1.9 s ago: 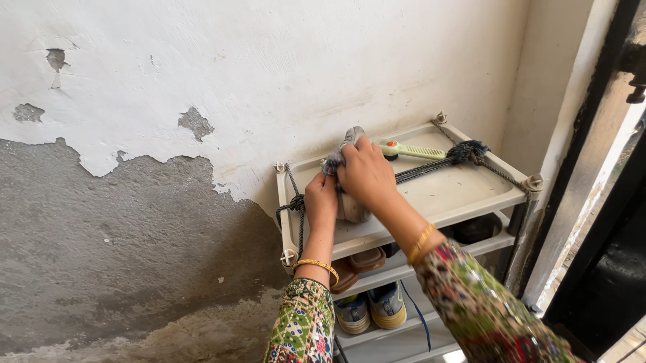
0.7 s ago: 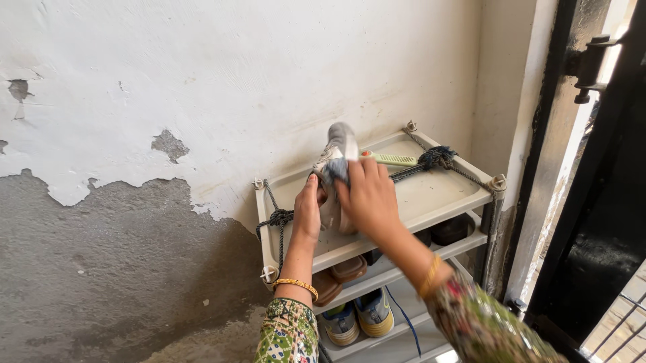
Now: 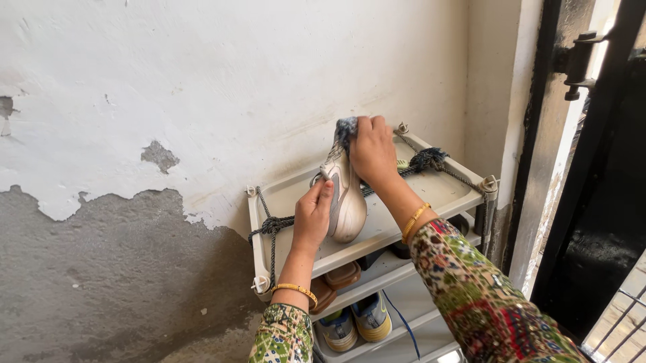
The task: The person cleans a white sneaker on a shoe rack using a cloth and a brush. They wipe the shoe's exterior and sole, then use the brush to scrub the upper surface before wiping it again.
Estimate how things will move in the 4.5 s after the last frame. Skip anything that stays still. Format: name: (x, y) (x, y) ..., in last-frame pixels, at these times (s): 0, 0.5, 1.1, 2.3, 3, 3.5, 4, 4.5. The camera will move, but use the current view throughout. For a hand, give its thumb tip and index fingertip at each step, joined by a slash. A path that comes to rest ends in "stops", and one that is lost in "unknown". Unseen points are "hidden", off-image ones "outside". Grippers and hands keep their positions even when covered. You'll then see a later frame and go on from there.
white sneaker: (343, 189) (364, 177) (363, 193) (364, 198) (361, 197) (369, 198) (363, 199) (360, 199)
blue patterned cloth: (346, 131) (353, 200) (350, 164) (381, 173) (391, 181) (414, 186) (349, 172) (380, 181)
left hand: (330, 181)/(334, 176) (344, 185)/(346, 175) (369, 214)/(350, 193) (366, 214)/(353, 203) (364, 215)/(353, 200) (361, 203)/(343, 183) (349, 189)/(341, 182) (348, 192)/(344, 172)
right hand: (354, 140)/(357, 126) (356, 222)/(363, 206) (369, 168)/(371, 157) (385, 184)/(387, 172) (398, 197)/(396, 183) (423, 183)/(428, 168) (360, 186)/(359, 167) (387, 202)/(384, 184)

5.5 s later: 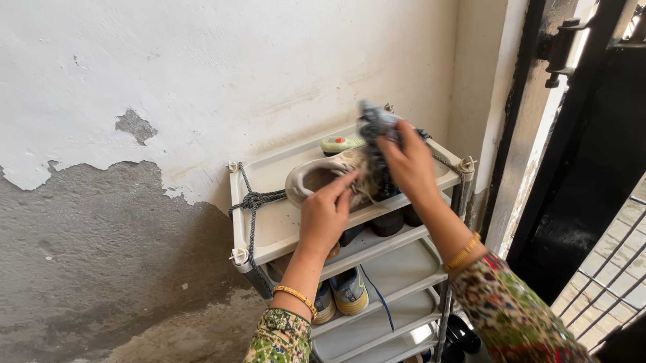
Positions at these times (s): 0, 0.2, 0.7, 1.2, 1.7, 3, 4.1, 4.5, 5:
white sneaker: (341, 178) (359, 174) (346, 180) (359, 177) (330, 185) (330, 184) (333, 182) (354, 178) (333, 183)
blue patterned cloth: (376, 136) (371, 157) (372, 146) (326, 178) (345, 146) (323, 151) (367, 141) (268, 193) (364, 143)
left hand: (348, 189)/(353, 171) (362, 206)/(361, 198) (372, 206)/(371, 187) (359, 210)/(354, 193) (359, 216)/(360, 192) (364, 226)/(365, 193) (363, 228)/(367, 195) (364, 226)/(359, 202) (362, 227)/(365, 196)
right hand: (381, 142)/(385, 132) (318, 170)/(314, 157) (384, 158)/(379, 144) (281, 208)/(273, 199) (346, 154)/(353, 146) (329, 159)/(337, 150) (366, 149)/(376, 141) (276, 195)/(283, 186) (363, 151)/(376, 144)

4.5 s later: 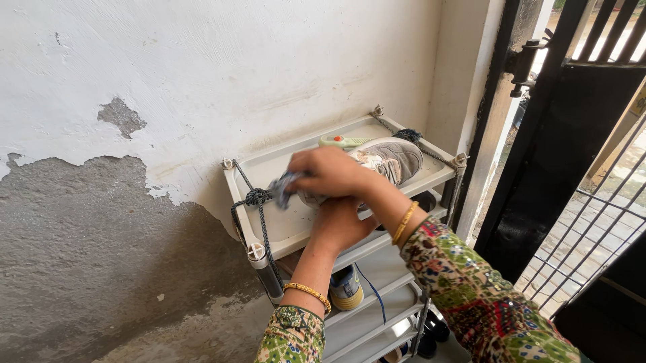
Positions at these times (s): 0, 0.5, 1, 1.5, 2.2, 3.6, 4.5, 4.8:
white sneaker: (368, 169) (353, 174) (370, 167) (351, 174) (350, 174) (369, 166) (368, 166) (364, 172)
blue patterned cloth: (287, 187) (376, 136) (299, 183) (381, 134) (359, 139) (310, 163) (304, 167) (309, 164)
left hand: (383, 216)/(373, 193) (386, 215)/(385, 185) (383, 213)/(377, 192) (385, 215)/(383, 187) (385, 214)/(383, 185) (386, 212)/(377, 191) stops
right hand: (296, 187)/(300, 179) (376, 143)/(387, 137) (305, 181)/(309, 172) (382, 142)/(391, 138) (365, 146)/(373, 140) (317, 166)/(320, 159) (309, 171)/(315, 165) (319, 167)/(321, 158)

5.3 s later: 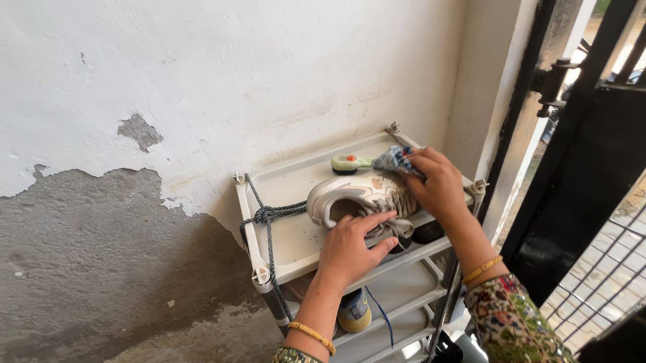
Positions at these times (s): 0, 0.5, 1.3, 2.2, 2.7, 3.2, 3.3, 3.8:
white sneaker: (364, 199) (391, 189) (386, 195) (381, 196) (377, 196) stops
blue patterned cloth: (398, 160) (310, 197) (345, 179) (427, 187) (399, 161) (425, 170) (399, 162) (385, 166)
left hand: (396, 243)/(395, 213) (395, 232)/(386, 220) (402, 236)/(392, 219) (402, 233)/(395, 209) stops
right hand: (405, 170)/(408, 157) (323, 196)/(324, 191) (353, 185)/(355, 179) (427, 212)/(427, 196) (406, 174)/(406, 165) (425, 188)/(427, 174) (403, 176)/(404, 163) (392, 183)/(390, 171)

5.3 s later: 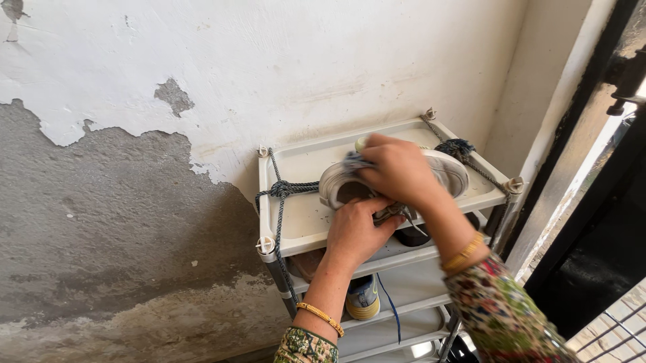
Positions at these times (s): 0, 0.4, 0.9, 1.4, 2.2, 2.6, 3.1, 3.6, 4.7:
white sneaker: (392, 184) (393, 182) (379, 184) (404, 181) (389, 181) (394, 177) (380, 164) (344, 164) (329, 161)
blue patterned cloth: (357, 161) (333, 167) (416, 154) (317, 182) (416, 153) (456, 142) (500, 88) (395, 70) (334, 170)
left hand: (400, 218)/(396, 203) (399, 218)/(391, 206) (402, 219)/(400, 194) (399, 217)/(388, 207) (361, 197)/(356, 170) (386, 194)/(365, 190) (368, 185)/(344, 192) (319, 149)/(319, 167) (312, 155)/(317, 164)
right hand: (363, 169)/(367, 163) (341, 172)/(345, 165) (414, 173)/(413, 161) (327, 183)/(328, 176) (420, 159)/(423, 151) (461, 132)/(460, 138) (545, 60)/(526, 59) (418, 34)/(405, 36) (342, 189)/(344, 179)

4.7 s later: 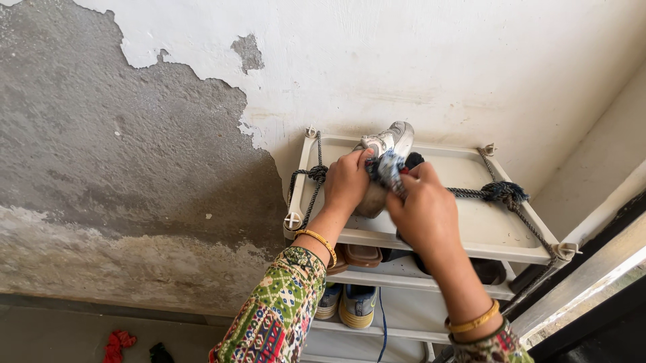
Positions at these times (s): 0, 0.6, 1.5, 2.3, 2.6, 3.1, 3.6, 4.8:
white sneaker: (384, 161) (388, 161) (385, 153) (384, 166) (386, 157) (387, 177) (388, 159) (383, 170)
blue patterned cloth: (391, 170) (407, 158) (396, 171) (388, 139) (383, 166) (386, 130) (390, 167) (382, 145)
left hand: (370, 149)/(369, 161) (378, 159)/(382, 158) (374, 153)/(380, 163) (374, 153)/(375, 165) stops
right hand: (393, 191)/(397, 182) (404, 165)/(417, 172) (376, 207)/(383, 185) (387, 158)/(393, 162) (381, 184)/(385, 177) (390, 134)/(395, 136) (380, 183)/(393, 173) (386, 154)/(389, 149)

